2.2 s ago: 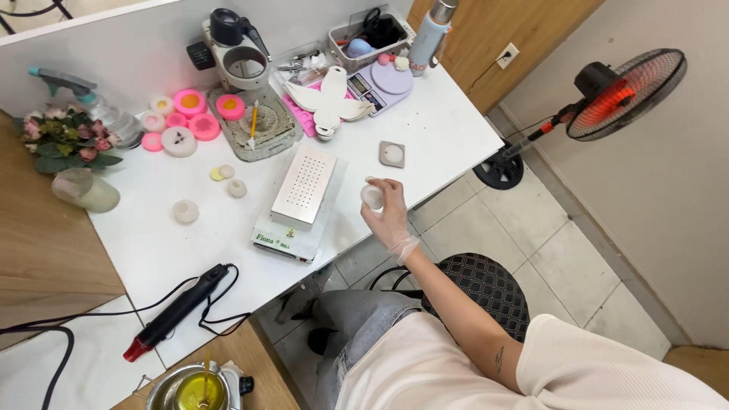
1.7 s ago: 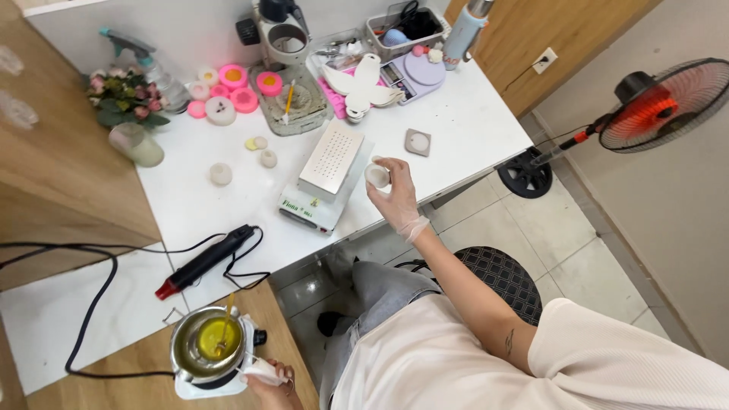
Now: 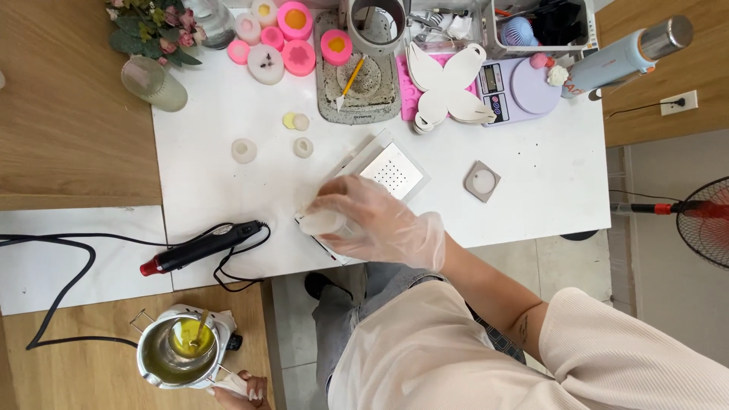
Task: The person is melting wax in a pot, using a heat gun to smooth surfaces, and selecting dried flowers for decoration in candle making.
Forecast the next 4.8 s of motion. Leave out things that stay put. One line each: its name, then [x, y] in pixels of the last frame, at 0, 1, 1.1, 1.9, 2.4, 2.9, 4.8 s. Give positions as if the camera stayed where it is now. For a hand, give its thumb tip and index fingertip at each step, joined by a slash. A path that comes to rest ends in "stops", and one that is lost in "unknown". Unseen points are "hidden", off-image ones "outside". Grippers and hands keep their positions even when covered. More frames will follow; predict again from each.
steel melting pot: hidden [205, 374] [205, 376] [158, 395] [153, 379] [174, 302] hidden
white tissue: hidden [271, 407] [273, 406] outside outside [214, 372] hidden
translucent round silicone mold: [320, 222] [268, 173] [265, 173] [254, 155] stops
small translucent silicone mold: [302, 147] hidden hidden [290, 153] [291, 190] [345, 208] [343, 204]
right hand: [326, 239]/[314, 205] [277, 180]/[254, 167] [274, 179]/[251, 167] [287, 156]/[282, 143] [286, 218]/[273, 195] [332, 234]/[342, 207] [341, 218]/[338, 198]

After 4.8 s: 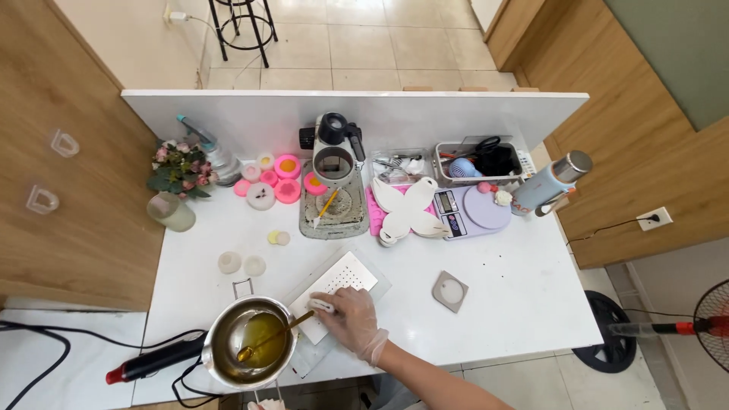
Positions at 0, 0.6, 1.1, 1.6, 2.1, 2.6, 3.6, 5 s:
steel melting pot: hidden [251, 340] [245, 331] [243, 332] [256, 317] [254, 319] [275, 309] [289, 305]
gold spoon: [276, 334] [276, 334] [276, 334] [276, 334] [276, 334] [276, 334] [276, 334] [317, 276]
white tissue: hidden outside [269, 400] [267, 402] [275, 391] [273, 389] [285, 382] [296, 377]
right hand: [317, 314]/[314, 295] [398, 337]/[397, 342] unknown

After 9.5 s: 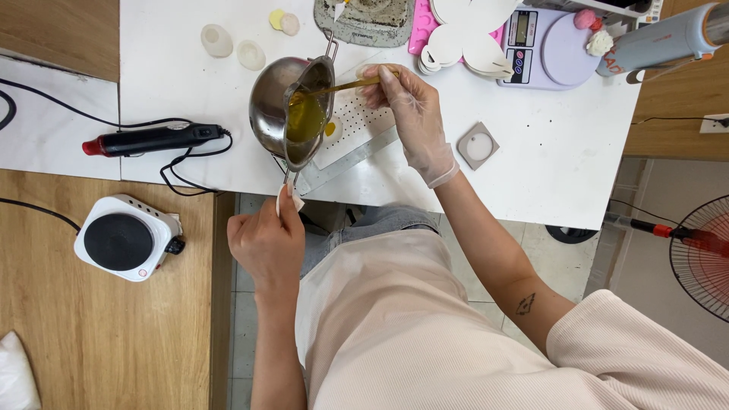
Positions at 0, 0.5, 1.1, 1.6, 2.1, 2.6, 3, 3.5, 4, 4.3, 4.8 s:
steel melting pot: [293, 112] [294, 111] [292, 110] [293, 110] [280, 109] [186, 173] [74, 244] [69, 248] [84, 243] stops
gold spoon: [339, 87] [339, 87] [338, 89] [338, 90] [333, 91] [238, 128] [129, 220] [107, 241] stops
white tissue: [295, 200] [295, 200] [295, 199] [296, 200] [285, 199] [231, 240] [146, 275] [139, 275] [148, 274] [104, 315] [123, 263]
left hand: [285, 189]/[286, 220] [286, 189]/[287, 220] [285, 190]/[288, 217] [282, 191]/[290, 210] [273, 189]/[292, 214] [209, 233]/[248, 254] [124, 276]/[177, 274] [118, 280]/[165, 276] [121, 284]/[156, 262] [79, 333]/[94, 304] [98, 285]/[124, 261]
right hand: [386, 72]/[364, 77] [386, 73]/[364, 78] [386, 72]/[364, 79] [386, 74]/[364, 77] [384, 73]/[361, 77] [286, 127]/[270, 123] [154, 220]/[142, 215] [129, 253]/[120, 252] [131, 266]/[130, 259] [172, 247]/[161, 237] [315, 142]/[351, 93]

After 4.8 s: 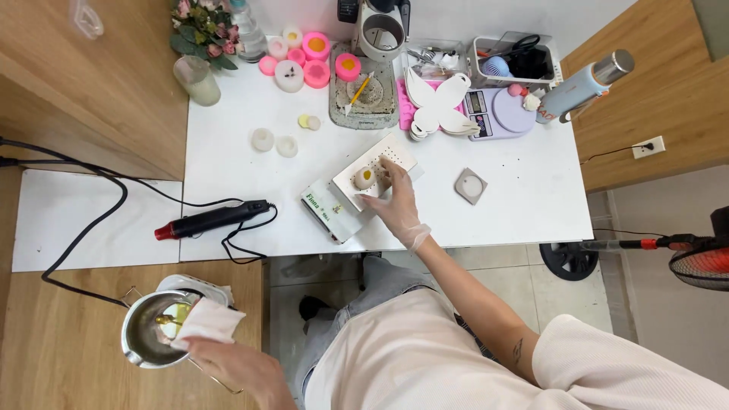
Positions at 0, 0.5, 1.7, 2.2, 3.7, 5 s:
white tissue: [208, 323] [314, 230] [294, 136] hidden hidden hidden
small translucent silicone mold: [364, 179] [367, 178] [380, 152] [396, 95] [399, 101] [400, 100]
left hand: [192, 343]/[206, 324] [296, 234]/[306, 227] [279, 123]/[293, 128] [354, 96]/[340, 70] [351, 53]/[352, 27] [365, 66]/[349, 38]
right hand: [358, 199]/[382, 158] [362, 190]/[367, 157] [374, 157]/[382, 131] [392, 99]/[398, 76] [397, 102]/[401, 82] [396, 102]/[405, 83]

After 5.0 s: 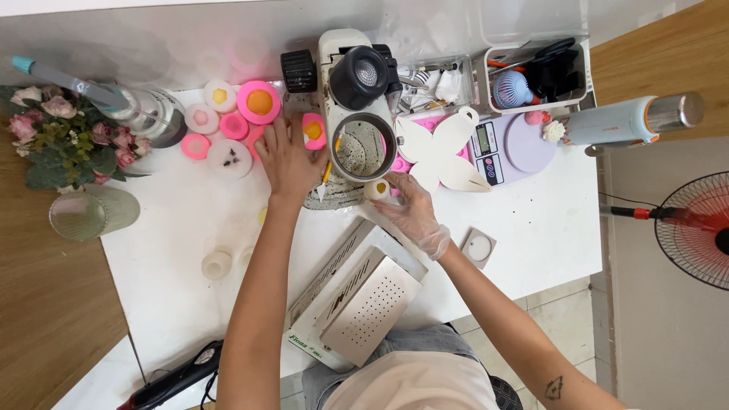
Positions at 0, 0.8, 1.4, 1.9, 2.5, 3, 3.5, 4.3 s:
white tissue: hidden [227, 194] [183, 191] [181, 190] [178, 190] [179, 195] [181, 201] [212, 228]
small translucent silicone mold: [378, 189] [383, 183] [345, 159] [321, 141] [313, 126] [307, 126] stops
pink round mold with yellow wax: [313, 131] [237, 180] [191, 183] [185, 180] [178, 177] stops
left hand: [325, 146]/[296, 113] [262, 187]/[215, 169] [215, 196]/[173, 173] [211, 191]/[167, 169] [211, 190]/[154, 167] [212, 195]/[151, 172] [208, 198]/[147, 180] [237, 218]/[190, 202]
right hand: [374, 206]/[384, 173] [373, 199]/[382, 167] [334, 177]/[348, 144] [308, 157]/[319, 122] [301, 140]/[317, 103] [296, 145]/[312, 106] [327, 158]/[344, 125] [298, 140]/[306, 103]

